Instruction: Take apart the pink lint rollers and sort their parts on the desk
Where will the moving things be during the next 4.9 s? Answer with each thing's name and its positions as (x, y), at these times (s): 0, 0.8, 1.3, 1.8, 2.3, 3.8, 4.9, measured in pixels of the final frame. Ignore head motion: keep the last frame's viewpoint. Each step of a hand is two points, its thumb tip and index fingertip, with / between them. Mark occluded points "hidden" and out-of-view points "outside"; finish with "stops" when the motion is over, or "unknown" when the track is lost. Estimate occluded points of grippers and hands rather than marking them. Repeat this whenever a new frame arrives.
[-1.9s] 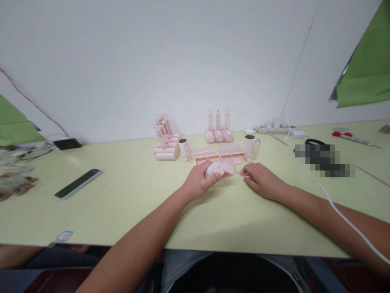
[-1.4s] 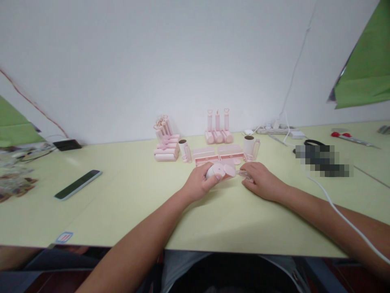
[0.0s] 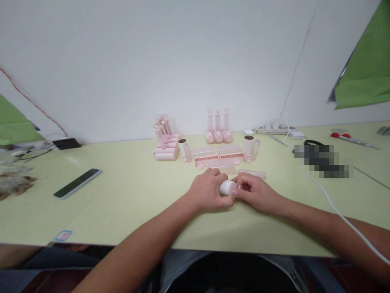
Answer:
pink lint roller housing: (235, 190) (236, 186) (236, 184) (232, 178) (207, 167) (220, 176) (224, 180)
white lint roll: (226, 188) (225, 184) (223, 182) (221, 178) (200, 166) (211, 173) (215, 177)
translucent pink roller handle: (251, 173) (251, 173) (251, 173) (251, 173) (251, 173) (237, 178) (240, 185)
left hand: (232, 198)/(226, 187) (233, 193)/(224, 184) (231, 190)/(223, 182) (229, 185)/(223, 178) (199, 153)/(206, 164) (221, 172)/(218, 170) (227, 177)/(225, 173)
right hand: (233, 193)/(240, 193) (235, 189)/(234, 182) (236, 190)/(231, 181) (240, 183)/(236, 176) (255, 167)/(250, 163) (243, 187)/(238, 178) (245, 195)/(235, 183)

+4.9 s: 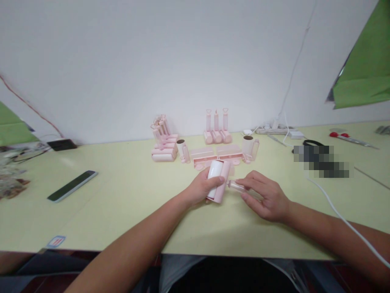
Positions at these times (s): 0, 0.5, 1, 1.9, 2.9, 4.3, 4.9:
pink lint roller housing: (223, 181) (224, 183) (227, 185) (210, 167) (215, 172) stops
white lint roll: (214, 178) (215, 179) (218, 182) (201, 165) (207, 171) stops
translucent pink roller handle: (239, 187) (239, 188) (241, 188) (230, 164) (235, 174) stops
pink heart-shaped handle tip: hidden hidden hidden (239, 181) (253, 176) stops
left hand: (226, 179)/(224, 175) (228, 180)/(225, 176) (231, 183)/(227, 178) (211, 163)/(210, 166) (218, 170)/(213, 168) (219, 176)/(215, 169) (220, 177)/(214, 169)
right hand: (245, 197)/(234, 185) (245, 197)/(235, 186) (246, 196)/(238, 190) (240, 187)/(237, 182) (251, 168)/(247, 172) (251, 177)/(247, 176) (251, 178)/(247, 177)

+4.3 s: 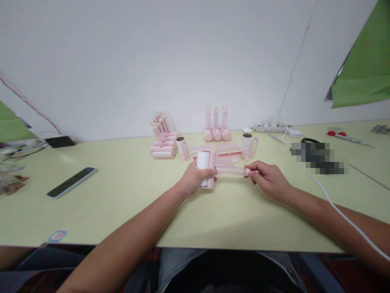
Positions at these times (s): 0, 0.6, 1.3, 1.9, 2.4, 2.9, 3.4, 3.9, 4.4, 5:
pink lint roller housing: (211, 169) (212, 170) (218, 172) (236, 160) (231, 169) (233, 164) (233, 163) (233, 163) (232, 165) (233, 161)
white lint roll: (203, 167) (204, 167) (210, 171) (228, 158) (223, 166) (225, 162) (226, 160) (226, 161) (224, 163) (226, 159)
translucent pink roller handle: (231, 170) (231, 172) (234, 175) (246, 164) (242, 171) stops
translucent pink roller cover: (226, 168) (226, 168) (226, 168) (212, 167) (209, 169) (211, 150) (215, 155) (219, 158) (223, 162) (225, 158)
left hand: (218, 172)/(214, 166) (219, 174)/(213, 166) (226, 175)/(219, 167) (214, 173)/(215, 160) (215, 177)/(212, 168) (209, 158)/(209, 163) (215, 165)/(215, 161) (219, 170)/(219, 169) (224, 178)/(223, 172) (226, 179)/(220, 155)
right hand: (249, 174)/(245, 172) (249, 175)/(246, 174) (240, 177)/(237, 171) (248, 170)/(243, 162) (244, 177)/(239, 169) (245, 174)/(241, 166) (245, 172)/(240, 165) (244, 173)/(240, 166) (243, 176)/(238, 168) (241, 176)/(237, 168)

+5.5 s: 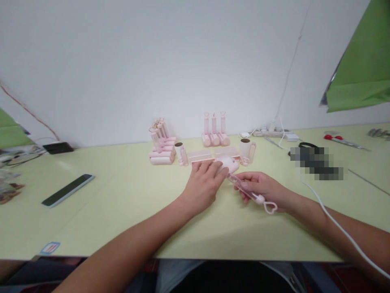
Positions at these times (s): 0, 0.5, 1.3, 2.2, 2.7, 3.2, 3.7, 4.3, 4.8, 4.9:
pink lint roller housing: (229, 167) (186, 151) (157, 166) hidden hidden (157, 159) stops
white lint roll: (224, 164) (182, 156) (153, 171) hidden hidden (157, 165) stops
translucent pink roller handle: (245, 189) (185, 143) (148, 150) hidden hidden (149, 145) stops
pink heart-shaped handle tip: (268, 206) (190, 132) (143, 138) hidden hidden (144, 134) stops
translucent pink roller cover: (222, 163) (183, 157) (154, 173) hidden hidden (157, 167) stops
white lint roll: (180, 153) (180, 153) (180, 153) (180, 153) (180, 153) (180, 153) (180, 153) (176, 147) (242, 172) (245, 173)
left hand: (218, 181)/(228, 171) (175, 164)/(172, 149) (154, 171)/(152, 159) unknown
right hand: (239, 185)/(233, 184) (244, 180)/(235, 176) (239, 192)/(230, 188) (239, 203)/(229, 196) (238, 205)/(228, 197) (237, 204)/(228, 197) (236, 203)/(228, 197) (237, 203)/(228, 197) (246, 171)/(233, 184) (248, 169)/(239, 178)

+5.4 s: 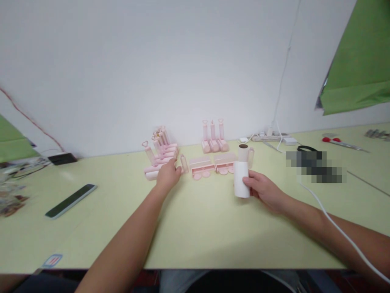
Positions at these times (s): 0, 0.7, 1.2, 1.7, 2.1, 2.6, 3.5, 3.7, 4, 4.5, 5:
white lint roll: (241, 179) (239, 182) (239, 182) (243, 175) (241, 180) (246, 174) (235, 183) (234, 186) (236, 180) (238, 178) (241, 177)
round pink end cap: (197, 176) (197, 176) (197, 178) (219, 195) (222, 191) (220, 183) (217, 181) (217, 180) (219, 173) (221, 172) (225, 185)
left hand: (179, 166)/(176, 160) (181, 167)/(178, 164) (199, 182)/(198, 187) (223, 194)/(219, 196) (226, 197)/(220, 187) (226, 192)/(218, 179) (222, 189)/(217, 176) (222, 189)/(217, 175) (221, 187)/(208, 164) (226, 196)/(223, 171) (213, 187)/(208, 184)
right hand: (241, 178)/(238, 178) (238, 190)/(236, 176) (238, 190)/(235, 176) (245, 175)/(241, 171) (243, 179)/(236, 178) (246, 177)/(245, 170) (238, 189)/(238, 187) (237, 193)/(236, 190) (239, 186)/(238, 186) (240, 183)/(240, 180) (245, 176)/(244, 174)

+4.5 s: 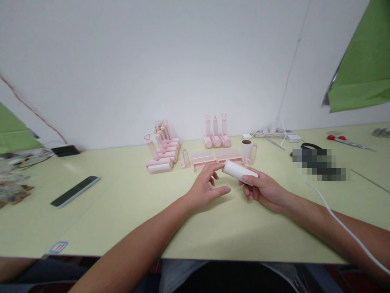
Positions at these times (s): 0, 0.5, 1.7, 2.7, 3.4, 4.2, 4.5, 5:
white lint roll: (241, 173) (244, 171) (246, 177) (239, 187) (239, 186) (242, 186) (242, 184) (243, 182)
round pink end cap: (225, 166) (228, 179) hidden hidden hidden hidden hidden hidden
round pink end cap: (208, 169) (208, 169) (208, 185) (225, 174) (228, 177) (233, 171) stops
left hand: (229, 190)/(226, 165) (214, 182)/(210, 178) (210, 190)/(211, 183) (224, 180)/(221, 176) (226, 184)/(227, 177) (232, 199)/(235, 175) (229, 195)/(234, 173) (201, 176)/(198, 171)
right hand: (243, 178)/(242, 175) (248, 171)/(247, 169) (243, 178)/(240, 169) (238, 196)/(229, 179) (237, 196)/(228, 179) (237, 190)/(232, 177) (238, 188)/(233, 174) (239, 185)/(235, 173)

